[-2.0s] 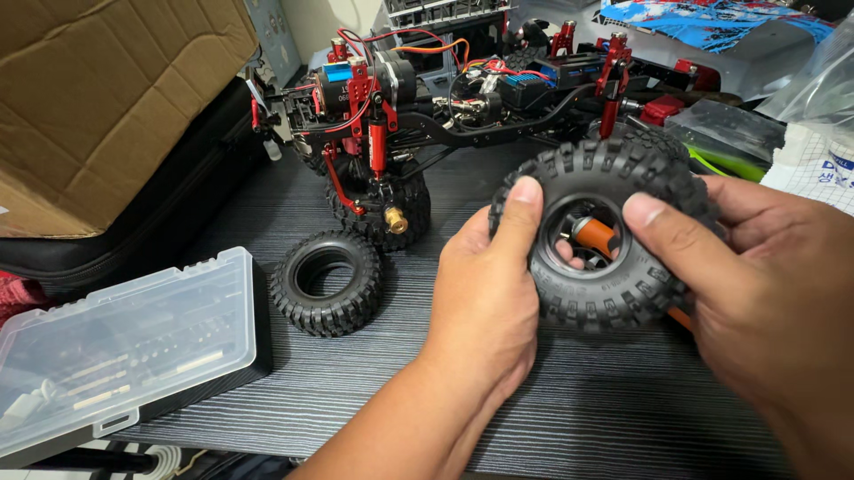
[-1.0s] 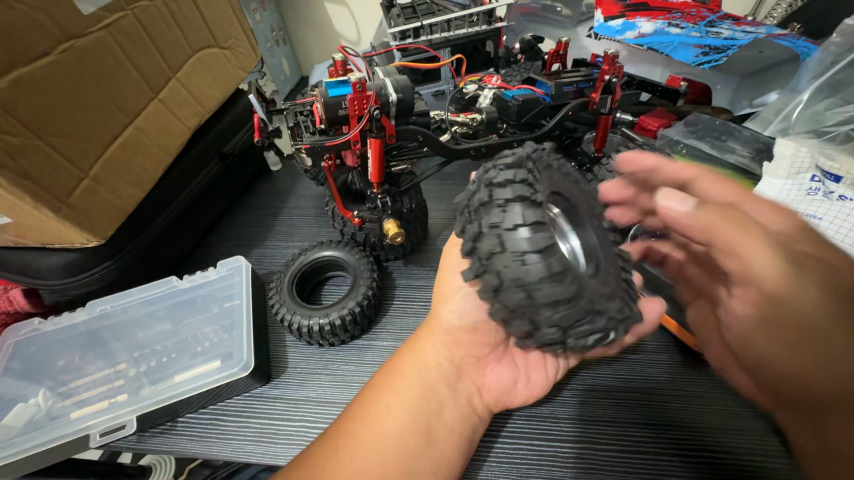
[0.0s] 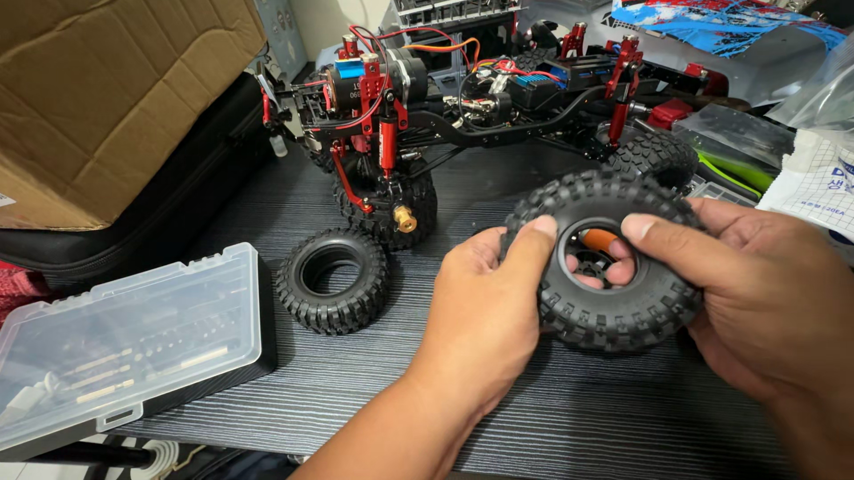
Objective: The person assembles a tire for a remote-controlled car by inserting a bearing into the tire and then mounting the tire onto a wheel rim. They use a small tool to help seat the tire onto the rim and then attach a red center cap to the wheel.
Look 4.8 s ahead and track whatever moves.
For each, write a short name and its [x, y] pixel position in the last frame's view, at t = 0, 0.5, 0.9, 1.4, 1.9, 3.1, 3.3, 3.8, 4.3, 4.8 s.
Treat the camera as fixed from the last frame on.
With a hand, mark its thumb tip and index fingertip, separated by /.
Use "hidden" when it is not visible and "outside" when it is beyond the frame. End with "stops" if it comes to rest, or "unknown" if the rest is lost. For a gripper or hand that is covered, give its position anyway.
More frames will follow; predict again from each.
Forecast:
large black knobby tire: [604, 260] [608, 258] [614, 217] [585, 212] [532, 219] [569, 306] [568, 306] [573, 314] [576, 314] [570, 289]
left hand: [544, 215]/[570, 240] [557, 214]/[575, 229] [575, 225]/[581, 211] [572, 239]/[560, 210] [506, 235]/[508, 203] [498, 247]/[538, 285] [478, 247]/[539, 273] [486, 253]/[543, 271] [500, 256]/[538, 282] [502, 266]/[528, 251]
right hand: [644, 220]/[618, 225] [670, 202]/[613, 224] [679, 210]/[627, 210] [638, 252]/[598, 228] [687, 273]/[644, 216] [630, 280]/[583, 301] [638, 273]/[592, 290] [646, 285]/[598, 297] [640, 283]/[605, 302] [663, 270]/[599, 290]

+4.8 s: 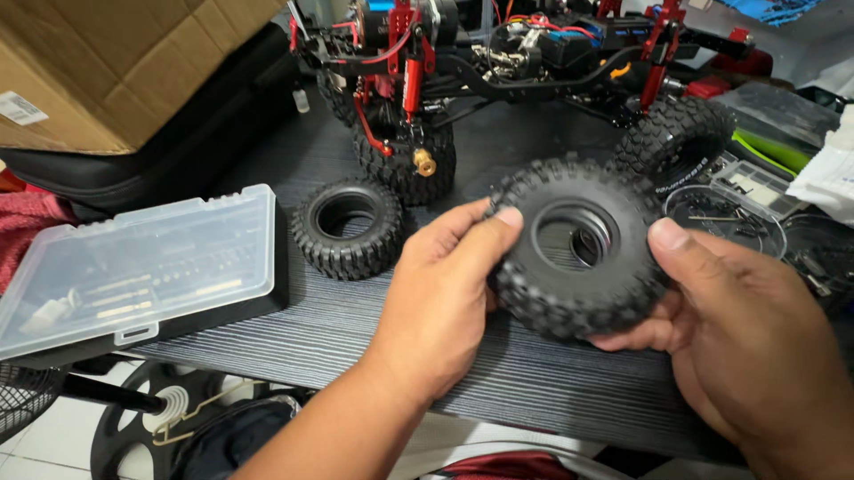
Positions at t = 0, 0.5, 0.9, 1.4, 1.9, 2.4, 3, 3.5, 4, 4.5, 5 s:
large black knobby tire: [578, 247] [587, 249] [563, 267] [554, 271] [601, 247] [590, 249] [584, 270] [582, 260] [576, 279] [587, 278] [596, 271]
left hand: [511, 215]/[539, 206] [505, 209]/[548, 199] [513, 215]/[538, 210] [519, 241]/[522, 208] [557, 270]/[543, 206] [541, 262]/[552, 205] [533, 237]/[557, 213] [546, 249]/[554, 209] [548, 276]/[557, 210] [550, 273]/[561, 215] [548, 252]/[577, 239]
right hand: [675, 233]/[607, 254] [659, 263]/[619, 258] [632, 268]/[594, 239] [616, 264]/[590, 249] [661, 243]/[623, 238] [650, 245]/[609, 237] [657, 246]/[602, 270] [633, 231]/[604, 238] [634, 236]/[608, 243] [639, 237]/[606, 249] [637, 242]/[612, 271]

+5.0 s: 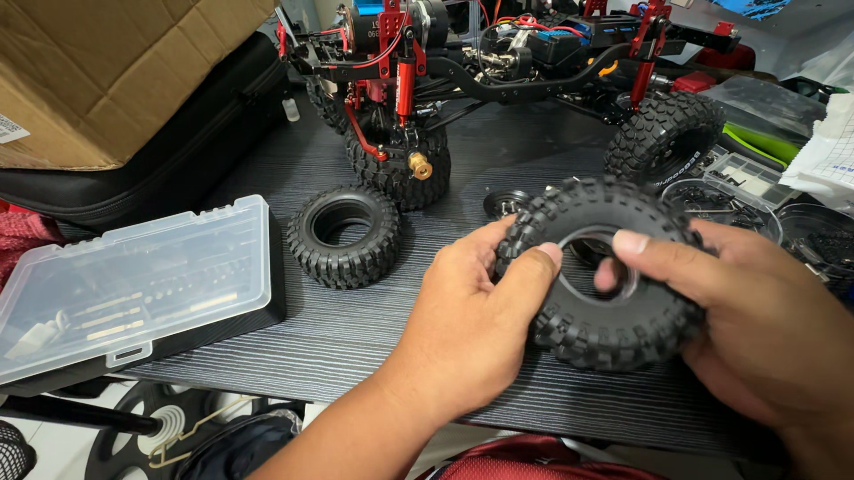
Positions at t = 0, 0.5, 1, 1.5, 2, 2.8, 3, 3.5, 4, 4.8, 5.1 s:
large black knobby tire: [600, 271] [594, 294] [605, 267] [610, 277] [606, 276] [583, 259] [590, 260] [580, 251] [582, 243] [591, 237] [588, 238]
left hand: [555, 254]/[582, 240] [563, 246]/[577, 249] [559, 243]/[566, 236] [583, 271]/[579, 229] [578, 286]/[567, 221] [547, 247]/[554, 208] [526, 228]/[554, 200] [502, 210]/[546, 219] [488, 199]/[547, 212] [565, 264]/[553, 181] [539, 251]/[529, 172]
right hand: [638, 240]/[614, 270] [625, 245]/[604, 278] [647, 227]/[622, 256] [636, 235]/[609, 248] [630, 242]/[605, 248] [623, 246]/[595, 247] [641, 232]/[600, 234] [654, 206]/[598, 235] [583, 330]/[609, 174] [644, 260]/[628, 184] [661, 250]/[645, 172]

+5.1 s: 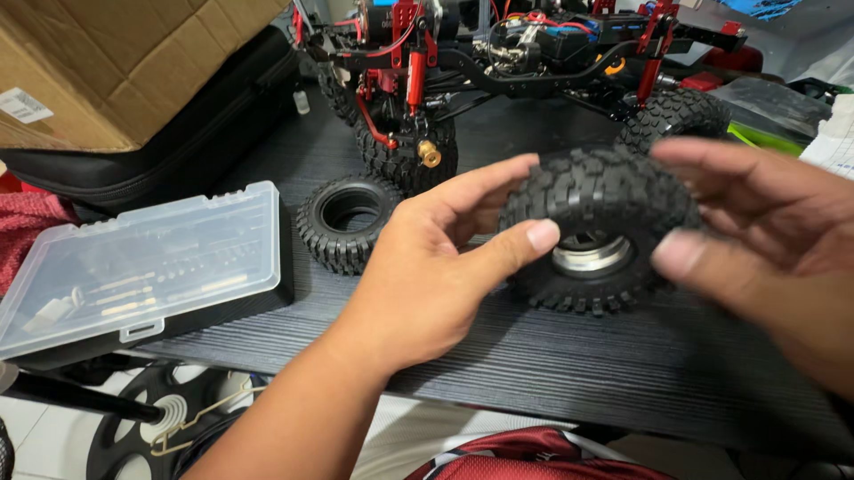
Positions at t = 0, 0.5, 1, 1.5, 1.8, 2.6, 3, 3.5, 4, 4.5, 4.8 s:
large black knobby tire: [598, 229] [592, 239] [581, 305] [566, 300] [570, 302] [545, 257] [581, 221] [590, 223] [594, 222] [586, 203] [573, 195]
black spoked wheel rim: hidden hidden hidden [611, 226] [615, 229] [692, 193] hidden hidden hidden hidden [720, 245]
left hand: [550, 239]/[541, 163] [552, 261]/[554, 171] [526, 249]/[502, 260] [573, 303]/[505, 222] [585, 415]/[513, 213] [566, 368]/[504, 168] [605, 348]/[521, 128] [626, 340]/[535, 138] [631, 327]/[528, 145] [563, 224]/[551, 177] [461, 141]/[579, 214]
right hand: [671, 243]/[657, 166] [664, 230]/[636, 176] [631, 233]/[629, 228] [641, 249]/[628, 178] [634, 273]/[582, 200] [717, 176]/[675, 166] [673, 186]/[603, 195] [656, 228]/[607, 199] [675, 227]/[605, 198] [675, 218]/[620, 184] [756, 215]/[716, 209]

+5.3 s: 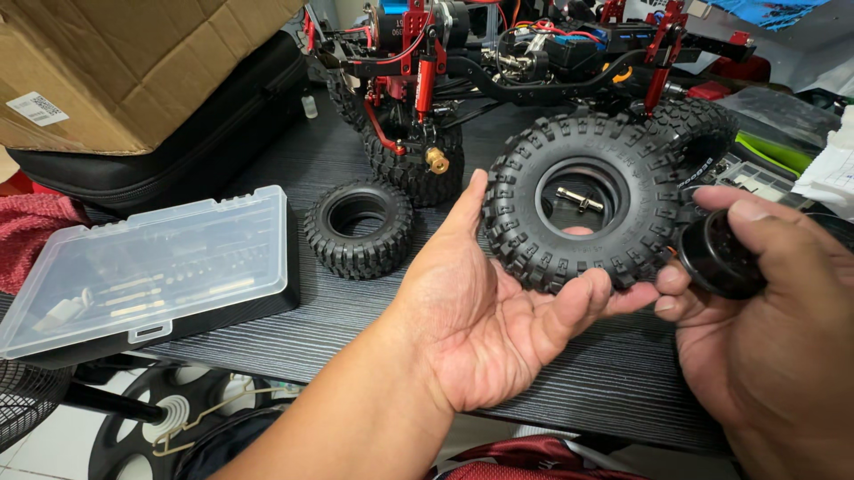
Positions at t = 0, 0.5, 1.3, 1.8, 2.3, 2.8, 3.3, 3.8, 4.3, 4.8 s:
large black knobby tire: [586, 203] [570, 190] [572, 182] [563, 175] [632, 203] [616, 218] [607, 220] [616, 247] [623, 251] [600, 243]
black spoked wheel rim: [722, 253] [718, 242] [717, 245] [680, 237] [615, 211] [600, 219] [593, 218] [601, 243] [611, 248] [588, 243]
left hand: [469, 170]/[606, 237] [460, 158]/[596, 199] [459, 150]/[593, 198] [471, 141]/[579, 189] [676, 306]/[591, 184] [643, 337]/[549, 142] [615, 320]/[522, 147] [566, 218]/[586, 235] [573, 222]/[584, 229] [556, 219]/[574, 226]
right hand: [755, 219]/[713, 219] [760, 218]/[715, 213] [765, 217]/[716, 207] [735, 224]/[710, 195] [690, 240]/[627, 202] [773, 211]/[620, 179] [767, 213]/[629, 158] [659, 262]/[599, 211] [651, 241]/[606, 210] [635, 245]/[600, 215]

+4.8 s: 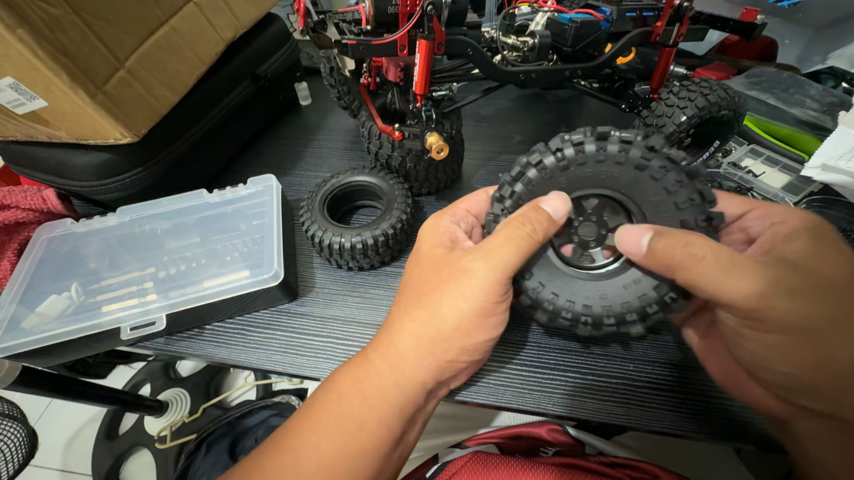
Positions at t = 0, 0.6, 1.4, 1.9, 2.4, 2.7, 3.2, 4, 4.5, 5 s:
large black knobby tire: [603, 231] [634, 224] [597, 226] [599, 245] [595, 234] [590, 244] [676, 226] [513, 310] [505, 310] [507, 306]
black spoked wheel rim: [591, 231] [593, 228] [595, 223] [598, 239] [587, 226] [580, 232] [660, 232] [513, 300] [508, 299] [508, 296]
black round rim half with screws: hidden hidden hidden hidden hidden hidden [523, 200] [523, 200] [523, 200] [581, 189]
left hand: [558, 205]/[577, 213] [537, 244]/[582, 177] [561, 232]/[557, 164] [564, 248]/[567, 185] [550, 235]/[561, 193] [542, 227]/[558, 218] [560, 208]/[567, 264] [485, 296]/[487, 312] [476, 291]/[474, 310] [481, 282]/[476, 308]
right hand: [640, 232]/[603, 201] [635, 274]/[679, 176] [710, 201]/[677, 134] [640, 219]/[634, 171] [704, 253]/[691, 132] [635, 311]/[627, 239] [711, 226]/[668, 201] [595, 229]/[588, 209] [522, 229]/[542, 165] [571, 236]/[579, 160]

